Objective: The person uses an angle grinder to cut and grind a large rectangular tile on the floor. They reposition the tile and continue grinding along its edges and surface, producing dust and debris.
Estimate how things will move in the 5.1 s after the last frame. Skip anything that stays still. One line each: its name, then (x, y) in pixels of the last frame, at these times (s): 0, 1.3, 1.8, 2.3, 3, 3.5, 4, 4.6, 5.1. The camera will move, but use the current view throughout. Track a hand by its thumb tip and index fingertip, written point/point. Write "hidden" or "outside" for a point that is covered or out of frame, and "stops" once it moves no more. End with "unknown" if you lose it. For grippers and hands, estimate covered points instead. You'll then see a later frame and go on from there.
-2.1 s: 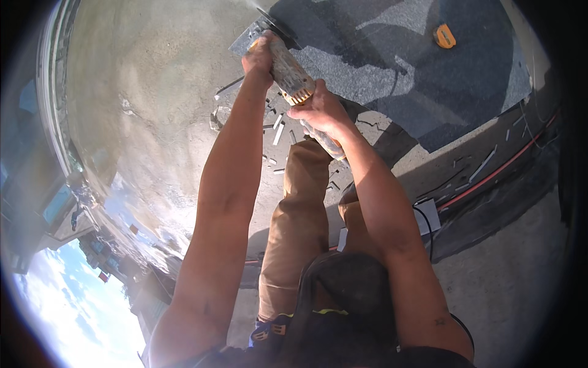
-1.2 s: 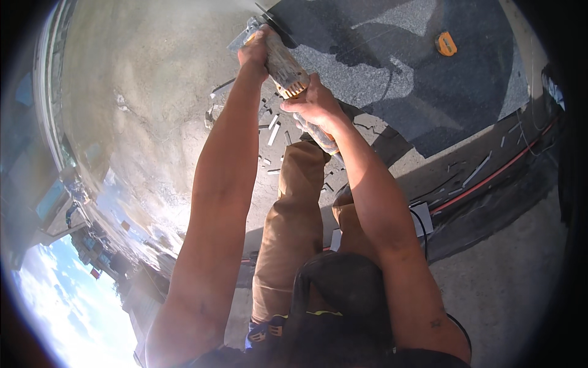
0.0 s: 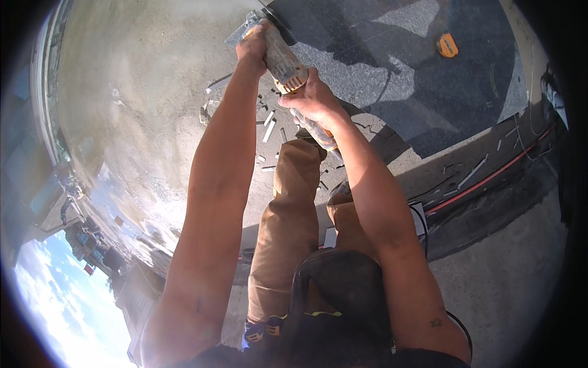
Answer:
dusty orange and gray angle grinder: (290, 77) (292, 75) (297, 83) (296, 90) (289, 74) (295, 83) (297, 87) (293, 82) (294, 79)

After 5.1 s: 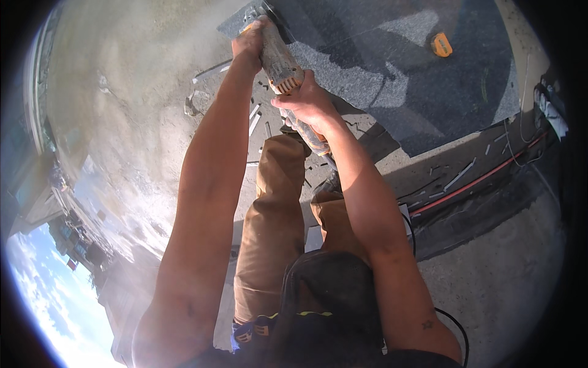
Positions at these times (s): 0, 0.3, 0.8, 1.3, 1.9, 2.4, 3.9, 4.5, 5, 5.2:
dusty orange and gray angle grinder: (286, 78) (289, 88) (291, 91) (292, 91) (284, 77) (292, 89) (287, 81) (295, 95) (295, 94) (292, 89)
left hand: (262, 17)/(259, 32) (264, 25)/(262, 38) (268, 28)/(265, 39) (268, 29)/(265, 40) (260, 18)/(261, 32) (269, 27)/(266, 40) (260, 21)/(259, 33) (271, 30)/(265, 48) (271, 31)/(264, 45) (267, 26)/(261, 40)
right hand: (271, 101)/(296, 82) (277, 111)/(297, 88) (276, 115)/(300, 95) (276, 114)/(299, 97) (270, 100)/(296, 80) (277, 112)/(300, 95) (271, 104)/(293, 86) (278, 119)/(299, 97) (279, 115)/(300, 97) (275, 111)/(296, 90)

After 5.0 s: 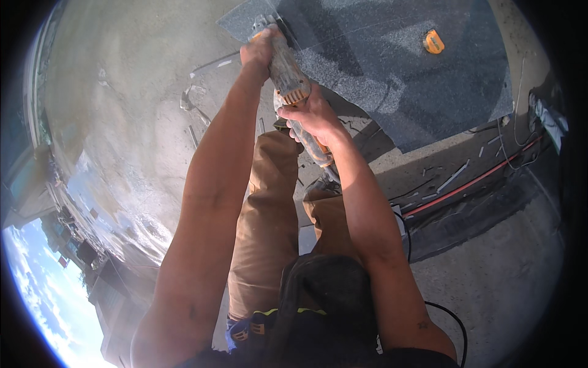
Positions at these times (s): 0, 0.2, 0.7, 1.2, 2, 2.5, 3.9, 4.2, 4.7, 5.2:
dusty orange and gray angle grinder: (293, 90) (290, 84) (287, 77) (293, 90) (294, 96) (287, 78) (295, 100) (292, 92) (287, 83) (294, 100)
left hand: (272, 28)/(265, 43) (269, 24)/(262, 38) (266, 19)/(263, 30) (273, 27)/(267, 41) (275, 31)/(267, 47) (265, 22)/(263, 33) (276, 36)/(269, 50) (271, 32)/(266, 44) (269, 25)/(263, 41) (275, 37)/(273, 49)
right hand: (277, 108)/(298, 92) (273, 104)/(294, 85) (270, 97)/(294, 82) (276, 109)/(298, 93) (278, 116)/(298, 97) (270, 100)/(294, 84) (281, 121)/(302, 104) (278, 113)/(299, 99) (272, 103)/(296, 88) (279, 120)/(303, 107)

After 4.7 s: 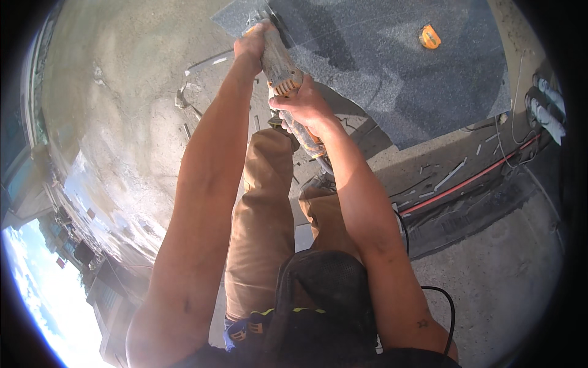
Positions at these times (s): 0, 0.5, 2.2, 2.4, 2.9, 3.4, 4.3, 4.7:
dusty orange and gray angle grinder: (284, 80) (291, 97) (287, 88) (289, 97) (293, 100) (292, 100) (289, 98) (292, 102)
left hand: (265, 21)/(260, 37) (271, 33)/(269, 46) (268, 28)/(263, 43) (269, 35)/(267, 46) (272, 36)/(269, 50) (272, 36)/(267, 50) stops
right hand: (268, 100)/(293, 85) (275, 117)/(299, 104) (269, 108)/(296, 95) (273, 118)/(296, 105) (277, 120)/(300, 108) (276, 118)/(299, 106) (274, 119)/(298, 107) (278, 123)/(301, 108)

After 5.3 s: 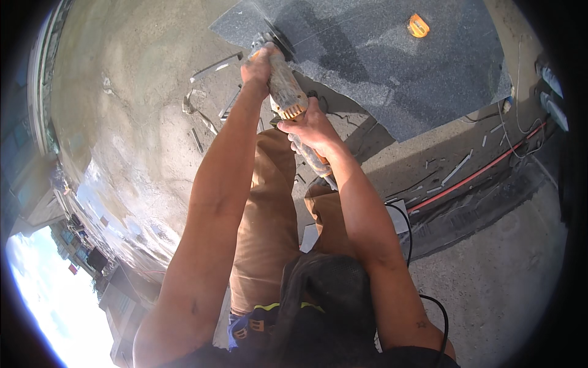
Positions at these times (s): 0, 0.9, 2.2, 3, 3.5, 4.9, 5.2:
dusty orange and gray angle grinder: (292, 104) (286, 93) (287, 96) (292, 104) (287, 90) (290, 97) (293, 102)
right hand: (277, 123)/(300, 111) (270, 113)/(296, 102) (273, 115)/(299, 104) (278, 124)/(300, 110) (274, 111)/(298, 97) (275, 117)/(299, 104) (276, 122)/(300, 108)

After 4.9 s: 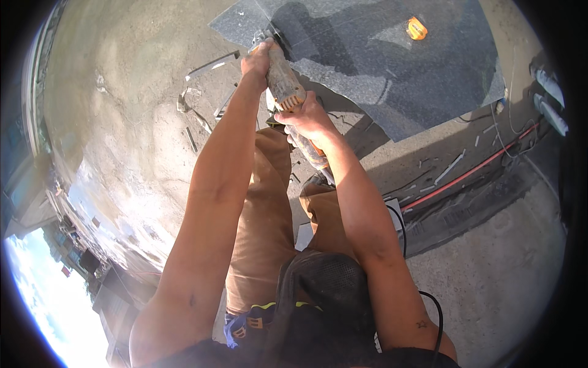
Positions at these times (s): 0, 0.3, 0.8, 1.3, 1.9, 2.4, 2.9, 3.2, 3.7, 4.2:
dusty orange and gray angle grinder: (288, 96) (291, 101) (293, 108) (289, 96) (292, 107) (291, 101) (293, 105) (295, 110) (293, 104) (295, 108)
left hand: (268, 41)/(268, 52) (270, 44)/(265, 58) (273, 48)/(273, 60) (269, 43)/(267, 54) (273, 48)/(270, 61) (272, 45)/(267, 59) (272, 49)/(269, 61) (275, 51)/(269, 66) (273, 47)/(271, 58) (276, 51)/(271, 65)
right hand: (274, 116)/(298, 103) (275, 120)/(298, 107) (277, 126)/(301, 115) (274, 116)/(296, 103) (278, 127)/(299, 113) (276, 120)/(300, 108) (279, 126)/(299, 113) (281, 131)/(302, 116) (278, 124)/(300, 110) (280, 128)/(302, 116)

